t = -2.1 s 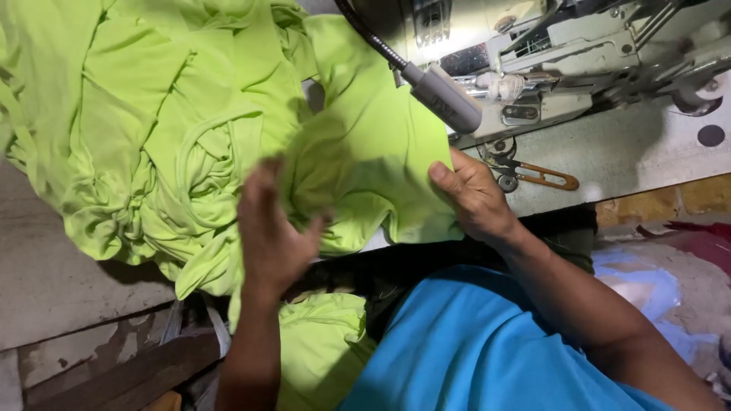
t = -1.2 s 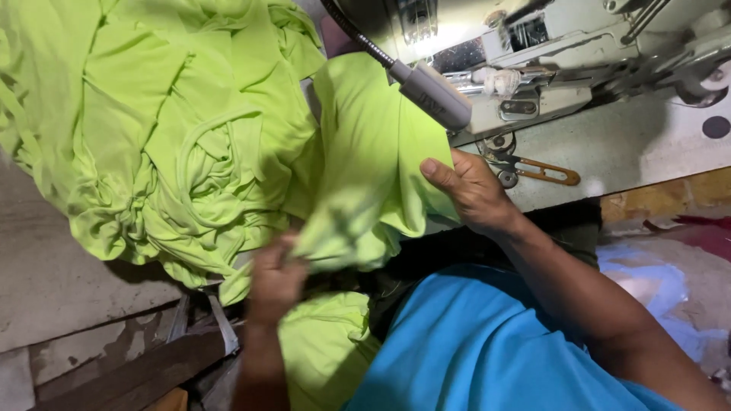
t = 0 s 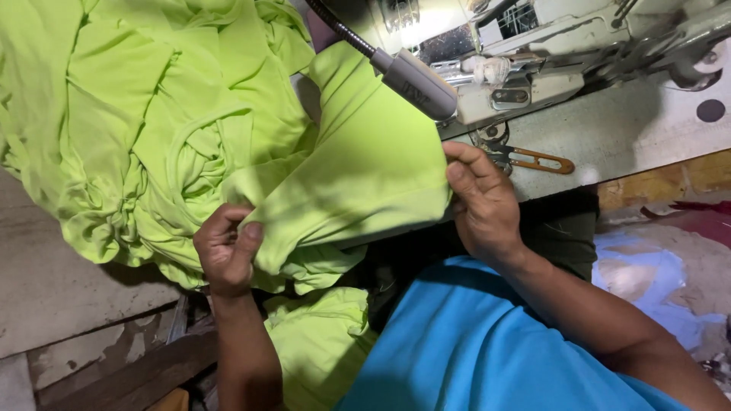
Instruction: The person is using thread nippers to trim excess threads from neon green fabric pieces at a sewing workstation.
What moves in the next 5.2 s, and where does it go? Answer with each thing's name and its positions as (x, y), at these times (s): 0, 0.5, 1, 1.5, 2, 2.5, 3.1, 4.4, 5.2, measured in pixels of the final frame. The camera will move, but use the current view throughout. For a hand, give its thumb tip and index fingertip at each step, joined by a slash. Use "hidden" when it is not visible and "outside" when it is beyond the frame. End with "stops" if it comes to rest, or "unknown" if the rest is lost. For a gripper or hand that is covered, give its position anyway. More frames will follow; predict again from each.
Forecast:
neon green shirt: (354, 177) (356, 182) (332, 192) (341, 192) (349, 182) (344, 179) (329, 178) (350, 163) (367, 172)
left hand: (254, 226)/(255, 221) (260, 220)/(260, 221) (241, 262)/(255, 218) (246, 227)/(251, 222) (266, 232)/(265, 229) (276, 215)/(276, 211) (240, 206)/(243, 193) (273, 77)/(281, 72) (346, 182)/(380, 164)
right hand: (454, 164)/(447, 146) (451, 179)/(438, 207) (429, 154)/(423, 162) (459, 158)/(453, 140) (441, 156)/(424, 164) (423, 135)/(420, 156) (419, 134)/(417, 159) (421, 157)/(412, 151) (411, 148)/(413, 176)

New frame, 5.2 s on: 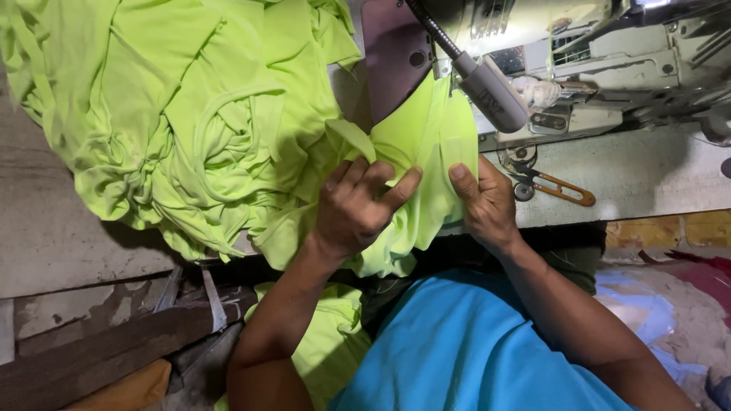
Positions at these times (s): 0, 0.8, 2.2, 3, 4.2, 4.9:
neon green shirt: (405, 171) (389, 192) (365, 184) (371, 137) (370, 155) (362, 155)
orange thread nippers: (555, 187) (555, 187) (555, 187) (555, 179) (507, 162) (477, 171)
left hand: (387, 177)/(423, 166) (311, 237)/(307, 217) (268, 186)/(257, 153) (372, 177)/(370, 159) (372, 144)/(369, 150) (421, 195)/(428, 200)
right hand: (451, 155)/(446, 183) (474, 167)/(459, 180) (447, 161)/(442, 173) (554, 163)/(551, 160) (475, 174)/(473, 146) (464, 180)/(463, 165)

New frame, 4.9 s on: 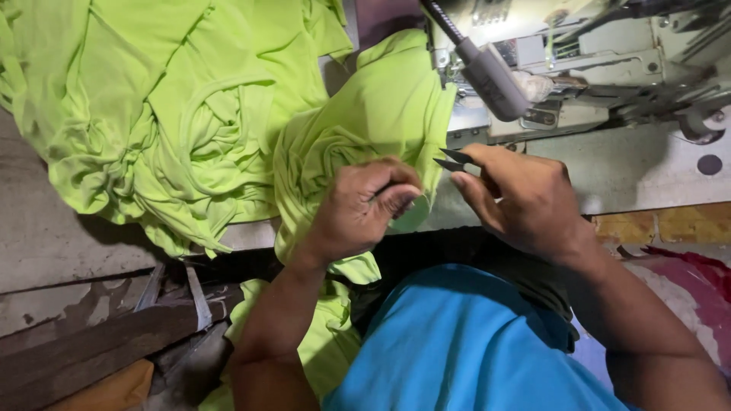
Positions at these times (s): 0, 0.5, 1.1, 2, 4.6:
neon green shirt: (360, 143) (371, 141) (396, 149) (395, 146) (377, 155)
orange thread nippers: (471, 164) (481, 204) (499, 195) (508, 160) hidden
left hand: (419, 184)/(426, 190) (427, 230)/(427, 234) (419, 156)/(422, 126) (382, 78)/(396, 29) (420, 49)/(421, 17)
right hand: (460, 171)/(459, 156) (472, 214)/(465, 194) (474, 204)/(475, 204) (463, 161)/(472, 149) unknown

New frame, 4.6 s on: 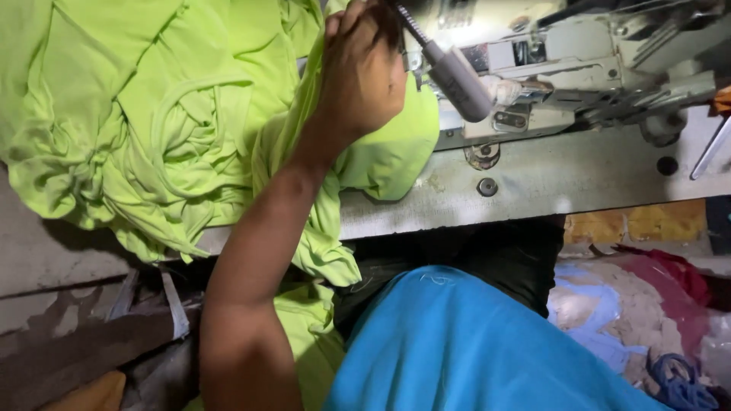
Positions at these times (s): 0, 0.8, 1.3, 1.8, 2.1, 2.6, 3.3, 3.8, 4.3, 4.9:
neon green shirt: (354, 160) (336, 164) (320, 209) (408, 194) (261, 311) hidden hidden hidden hidden hidden
neon green shirt: hidden hidden hidden hidden hidden hidden (125, 136) (241, 154) (271, 178) (349, 203)
orange thread nippers: hidden hidden (405, 121) (445, 158) (465, 178) (494, 205) (526, 174) stops
left hand: (394, 58)/(394, 28) (335, 68)/(344, 74) (356, 146)/(366, 160) (293, 225)/(294, 200) outside/(128, 375) (60, 256)/(48, 278) (158, 167)/(141, 150) (179, 148)/(147, 126) (76, 200)/(53, 205) (333, 187)/(342, 182)

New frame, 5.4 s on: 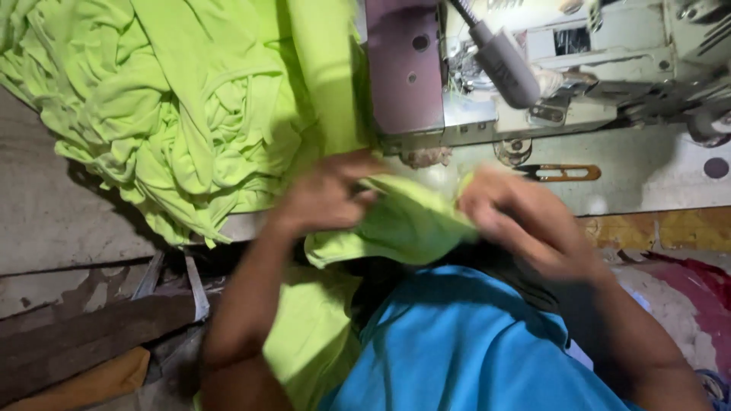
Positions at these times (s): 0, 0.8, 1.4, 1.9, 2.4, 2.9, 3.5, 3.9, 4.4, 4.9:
neon green shirt: (377, 205) (374, 180) (366, 187) (368, 191) (367, 190) (367, 188) (368, 198) (372, 191) (382, 195) (347, 157)
left hand: (369, 193)/(379, 161) (392, 116)/(402, 82) (433, 79)/(432, 87) (437, 111)/(438, 122) (430, 81)/(443, 74) (426, 72)/(433, 97) (442, 88)/(449, 81) (446, 83)/(437, 100) (410, 97)/(421, 91) (437, 140)/(441, 139)
right hand: (480, 215)/(472, 225) (461, 173)/(455, 167) (467, 170)/(459, 162) (464, 168)/(456, 160) (462, 168)/(455, 161) (461, 169)/(456, 162) (464, 175)/(463, 166) (468, 172)/(464, 166) (468, 170)/(464, 162) (481, 173)/(474, 163)

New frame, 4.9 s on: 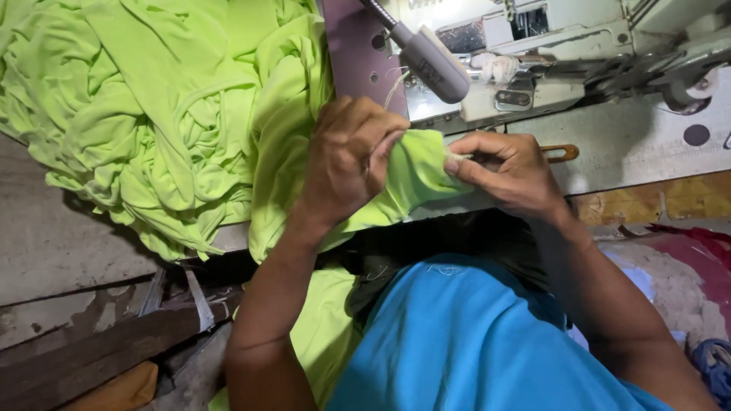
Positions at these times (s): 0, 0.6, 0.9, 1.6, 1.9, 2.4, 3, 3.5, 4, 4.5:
neon green shirt: (314, 160) (322, 173) (319, 174) (298, 162) (301, 161) (294, 158) (299, 155) (294, 153) (348, 163) (349, 148)
left hand: (398, 135)/(403, 133) (433, 188)/(418, 171) (360, 190)/(365, 185) (383, 201)/(391, 185) (393, 184)/(408, 175) (387, 190)/(391, 178) (353, 184)/(367, 190) (347, 164)/(353, 164) (394, 65)/(389, 65) (373, 45)/(370, 39)
right hand: (451, 163)/(443, 154) (455, 154)/(444, 159) (453, 148)/(444, 163) (414, 158)/(407, 161) (416, 156)/(409, 164) (421, 194)/(415, 158) (432, 167)/(420, 166) (419, 151)/(414, 151) (447, 126)/(426, 133) (434, 131)/(441, 117)

